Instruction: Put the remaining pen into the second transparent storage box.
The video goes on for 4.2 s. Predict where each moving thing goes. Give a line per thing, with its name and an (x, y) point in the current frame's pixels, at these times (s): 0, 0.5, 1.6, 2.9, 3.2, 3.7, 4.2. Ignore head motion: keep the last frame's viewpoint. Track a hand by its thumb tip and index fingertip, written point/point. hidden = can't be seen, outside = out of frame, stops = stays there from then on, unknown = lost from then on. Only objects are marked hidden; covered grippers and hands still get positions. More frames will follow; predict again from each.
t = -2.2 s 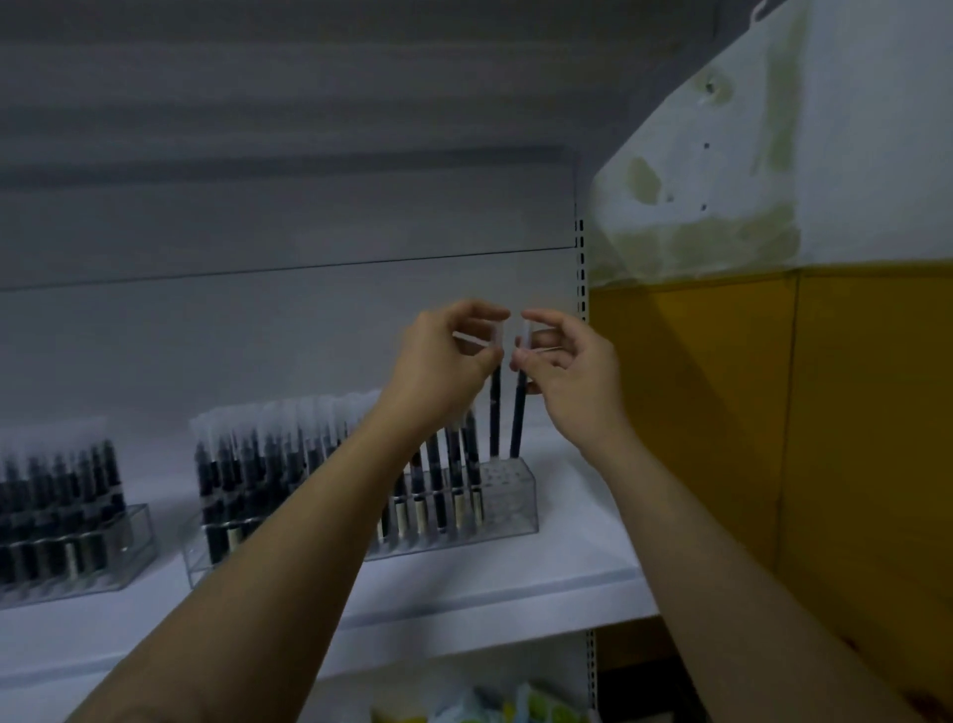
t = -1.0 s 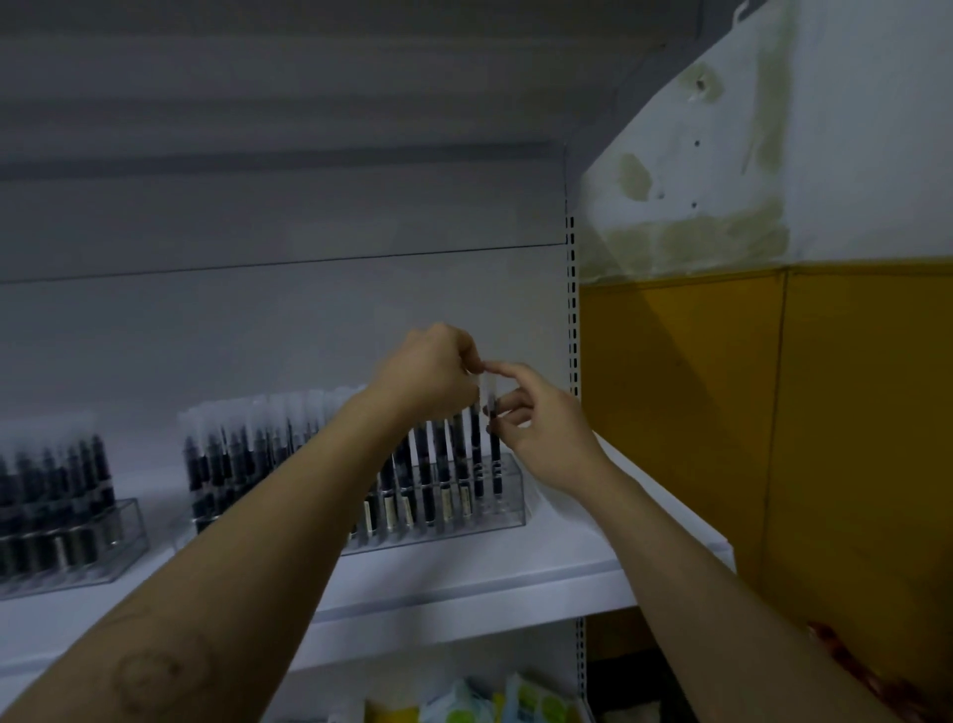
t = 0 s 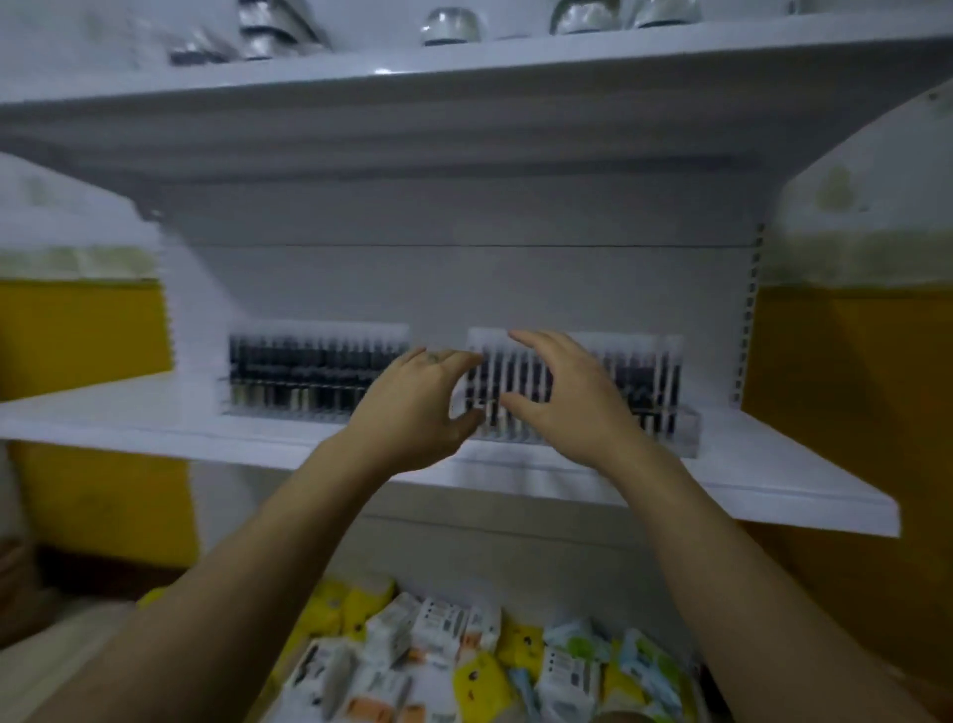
left hand: (491, 407)/(489, 343) (343, 608)/(335, 529) outside outside outside outside outside
right hand: (500, 390)/(510, 324) (354, 621)/(360, 544) outside outside outside outside outside

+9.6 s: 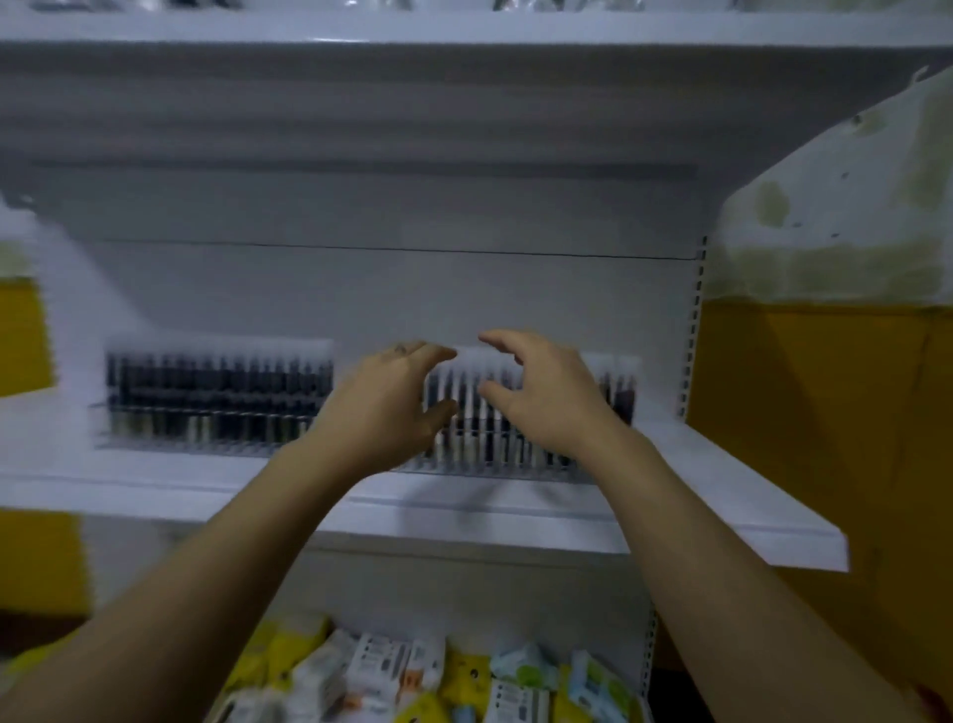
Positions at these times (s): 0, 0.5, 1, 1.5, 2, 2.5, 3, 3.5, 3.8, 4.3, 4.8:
left hand: (458, 398)/(457, 341) (225, 620)/(217, 535) outside outside outside outside outside outside outside outside outside
right hand: (478, 376)/(479, 325) (224, 622)/(234, 539) outside outside outside outside outside outside outside outside outside

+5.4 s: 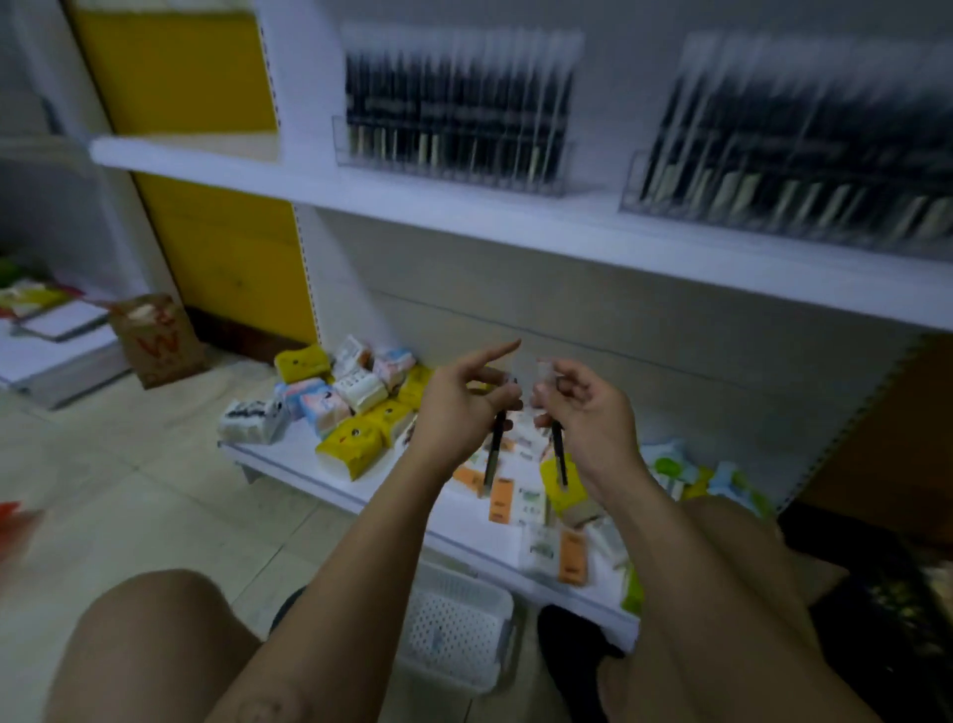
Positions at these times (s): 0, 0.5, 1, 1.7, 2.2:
black pen with clear cap: (497, 434) (752, 251) outside outside outside
black pen with clear cap: (557, 434) (808, 247) outside outside outside
left hand: (518, 388)/(522, 341) (809, 175)/(837, 109) outside outside outside
right hand: (539, 389)/(538, 367) (847, 158)/(848, 123) outside outside outside

